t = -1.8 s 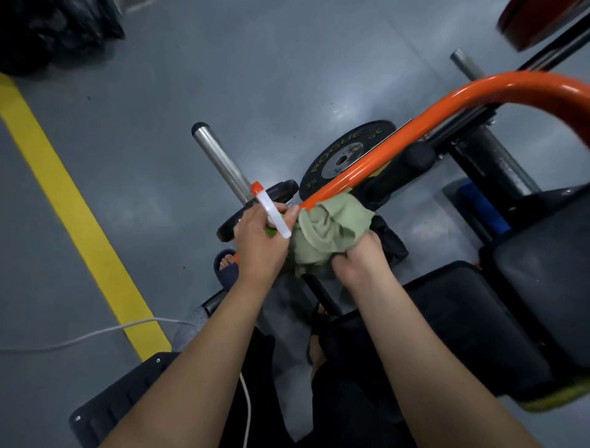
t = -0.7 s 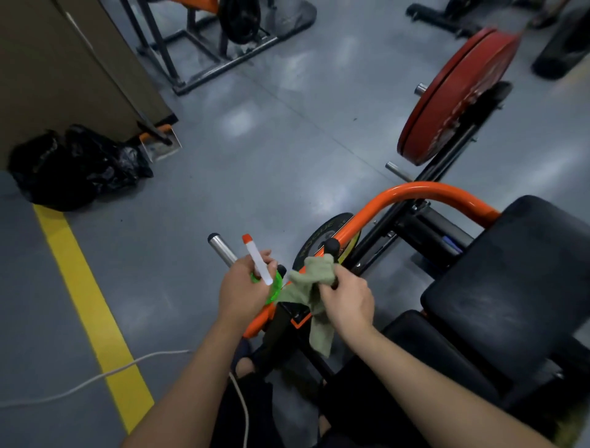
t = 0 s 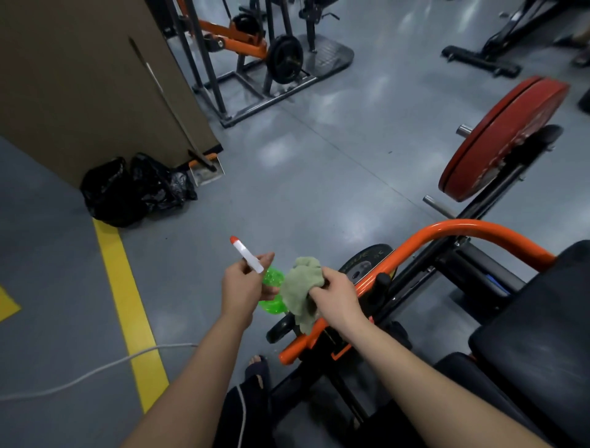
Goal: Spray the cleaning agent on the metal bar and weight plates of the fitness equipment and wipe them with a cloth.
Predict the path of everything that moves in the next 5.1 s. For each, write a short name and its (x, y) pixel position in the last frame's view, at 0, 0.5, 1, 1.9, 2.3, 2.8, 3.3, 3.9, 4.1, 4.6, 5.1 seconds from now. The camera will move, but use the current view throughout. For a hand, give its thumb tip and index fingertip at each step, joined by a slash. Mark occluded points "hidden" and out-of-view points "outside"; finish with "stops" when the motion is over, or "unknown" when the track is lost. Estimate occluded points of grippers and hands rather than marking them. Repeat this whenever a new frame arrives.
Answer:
green spray bottle with white and orange nozzle: (265, 282) (202, 210) (228, 203) (259, 252) (207, 266) (183, 257) (189, 261) (232, 227) (245, 246) (288, 284) (337, 255)
pale green cloth: (301, 288) (209, 232) (209, 221) (237, 212) (234, 195) (209, 197) (229, 189) (241, 209) (254, 229) (274, 268) (269, 316)
left hand: (271, 257)/(269, 259) (215, 208)/(221, 219) (235, 199)/(230, 205) (255, 223)/(265, 220) (250, 208)/(244, 194) (228, 206)/(221, 193) (244, 196)/(238, 189) (242, 232)/(242, 244) (262, 253)/(257, 264) (299, 278)/(295, 276) (331, 267)/(337, 256)
right hand: (313, 290)/(304, 284) (201, 232)/(208, 225) (231, 224)/(246, 212) (263, 233)/(276, 224) (229, 252)/(247, 262) (206, 259)/(207, 262) (208, 268)/(212, 274) (260, 232)/(264, 232) (271, 235)/(285, 262) (285, 270)/(285, 272) (275, 308)/(273, 315)

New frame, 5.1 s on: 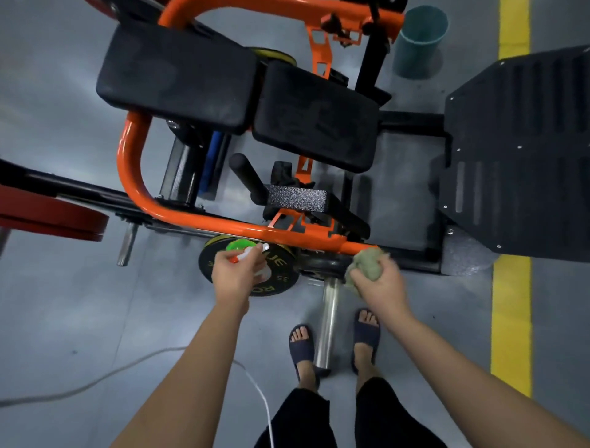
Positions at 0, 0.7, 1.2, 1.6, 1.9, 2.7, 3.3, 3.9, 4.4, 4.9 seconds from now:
green spray bottle with white and orange nozzle: (242, 250) (274, 263) (282, 253) (283, 256) (284, 256) (284, 256) (282, 254) (283, 255) (280, 260) (278, 265)
pale green cloth: (365, 266) (352, 261) (346, 261) (334, 258) (370, 269) (367, 279) (361, 273) (292, 247) (327, 245) (373, 269)
left hand: (262, 244)/(244, 252) (290, 256)/(284, 259) (303, 239)/(293, 241) (313, 240)/(301, 239) (313, 245)/(304, 239) (307, 248)/(298, 241) (297, 245)/(288, 240) (289, 254)/(282, 245) (296, 253)/(286, 246) (296, 257)/(286, 252)
right hand: (353, 267)/(360, 265) (349, 267)/(353, 258) (343, 260)/(351, 262) (329, 259)/(340, 256) (377, 263)/(377, 257) (369, 273)/(365, 263) (362, 263)/(354, 254) (292, 244)/(295, 241) (330, 246)/(329, 241) (376, 270)/(372, 260)

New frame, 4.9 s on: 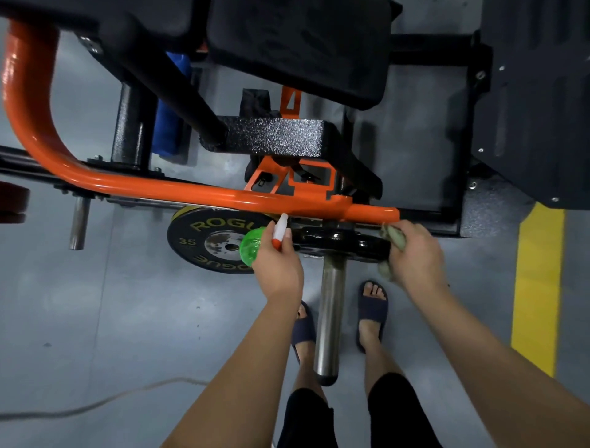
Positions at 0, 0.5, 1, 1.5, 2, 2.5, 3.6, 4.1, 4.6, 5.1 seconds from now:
green spray bottle with white and orange nozzle: (258, 244) (261, 244) (259, 236) (257, 230) (262, 224) (258, 229) (266, 229) (264, 228) (265, 228) (268, 232)
pale green cloth: (393, 242) (337, 239) (368, 229) (284, 222) (307, 216) (389, 225) (314, 204) (376, 230) (342, 237) (410, 245)
left hand: (282, 231)/(268, 223) (278, 231)/(267, 227) (276, 223)/(265, 218) (256, 219)/(252, 214) (282, 214)/(271, 208) (288, 222)/(273, 212) (258, 215)/(253, 211) (278, 222)/(264, 211) (284, 223)/(269, 215) (282, 227)/(268, 220)
right hand: (397, 243)/(391, 229) (345, 220)/(335, 203) (375, 214)/(380, 243) (272, 207)/(284, 227) (294, 194)/(307, 221) (388, 204)/(383, 229) (307, 186)/(311, 207) (402, 200)/(406, 216) (329, 253)/(357, 224) (405, 240)/(409, 252)

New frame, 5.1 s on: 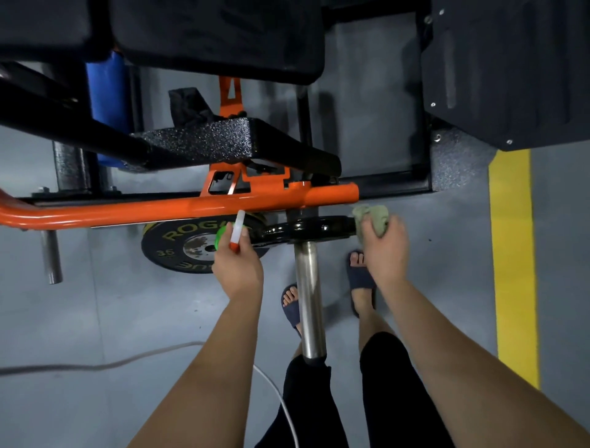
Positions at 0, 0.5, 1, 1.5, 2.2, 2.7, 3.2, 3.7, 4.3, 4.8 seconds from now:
green spray bottle with white and orange nozzle: (230, 235) (224, 233) (221, 237) (232, 234) (226, 237) (225, 241) (226, 247) (224, 246) (229, 233) (229, 245)
pale green cloth: (371, 220) (365, 205) (338, 200) (311, 211) (363, 224) (335, 214) (347, 212) (291, 198) (341, 209) (296, 205)
left hand: (241, 228)/(228, 222) (240, 226)/(223, 218) (243, 224)/(223, 216) (229, 229)/(217, 223) (236, 234)/(221, 225) (244, 239)/(225, 228) (229, 245)/(217, 237) (220, 243)/(211, 233) (239, 226)/(225, 219) (213, 239)/(214, 236)
right hand: (365, 216)/(372, 226) (356, 209)/(368, 212) (328, 212)/(347, 210) (293, 217)/(317, 212) (354, 217)/(367, 227) (324, 223)/(343, 219) (339, 210)/(354, 217) (278, 210)/(303, 198) (328, 216)/(348, 212) (289, 218)/(308, 211)

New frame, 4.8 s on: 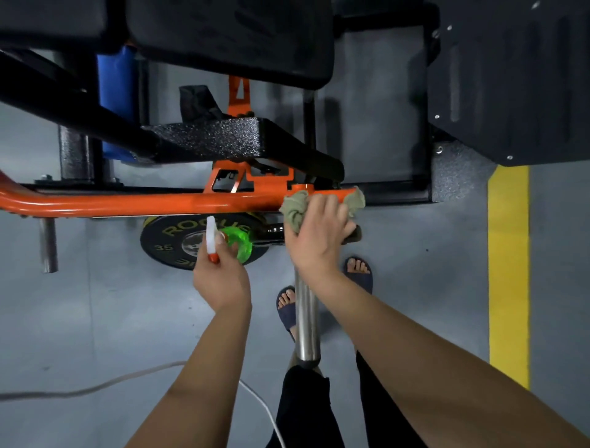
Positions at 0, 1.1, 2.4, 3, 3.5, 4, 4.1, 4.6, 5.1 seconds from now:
green spray bottle with white and orange nozzle: (230, 243) (227, 245) outside outside outside outside outside (246, 382) (206, 272)
pale green cloth: (300, 207) (369, 218) outside outside outside outside outside outside (242, 317)
left hand: (216, 236)/(216, 233) (208, 237)/(211, 235) outside outside outside outside outside (245, 410)/(256, 381) (216, 281)/(226, 274)
right hand: (291, 220)/(311, 213) (358, 211)/(371, 224) outside outside (328, 426)/(327, 401) (365, 415)/(369, 400) (365, 411)/(361, 390) (254, 365)/(226, 306) (226, 341)/(247, 303)

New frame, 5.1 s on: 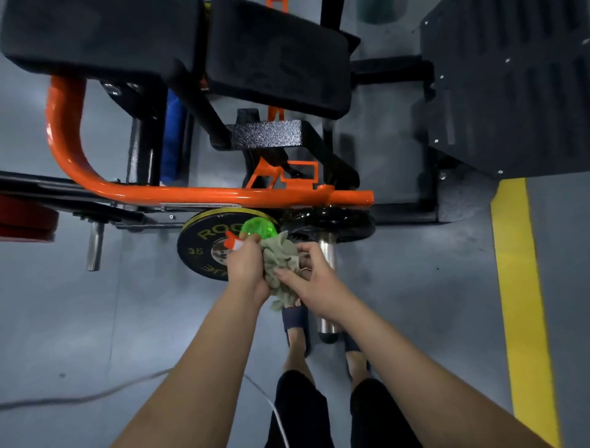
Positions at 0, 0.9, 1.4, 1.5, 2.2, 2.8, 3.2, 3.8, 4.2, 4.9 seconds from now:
green spray bottle with white and orange nozzle: (254, 233) (248, 213) (257, 222) (257, 226) (260, 215) (258, 213) (256, 214) (252, 223) (260, 221) (259, 222)
pale green cloth: (281, 266) (354, 238) (369, 238) (362, 236) (365, 233) (324, 247) (319, 245) (311, 246) (353, 235) (352, 240)
left hand: (262, 239)/(268, 238) (289, 200)/(274, 205) (316, 211)/(279, 216) (314, 208)/(280, 214) (297, 213)/(279, 220) (318, 199)/(291, 205) (320, 205)/(279, 208) (298, 206)/(271, 215) (329, 194)/(283, 206) (305, 202)/(275, 215)
right hand: (272, 273)/(286, 254) (358, 246)/(369, 244) (371, 241)/(378, 239) (359, 239)/(365, 234) (375, 229)/(379, 228) (327, 248)/(340, 244) (345, 239)/(346, 242) (330, 236)/(333, 233) (357, 236)/(362, 229) (361, 234)/(361, 234)

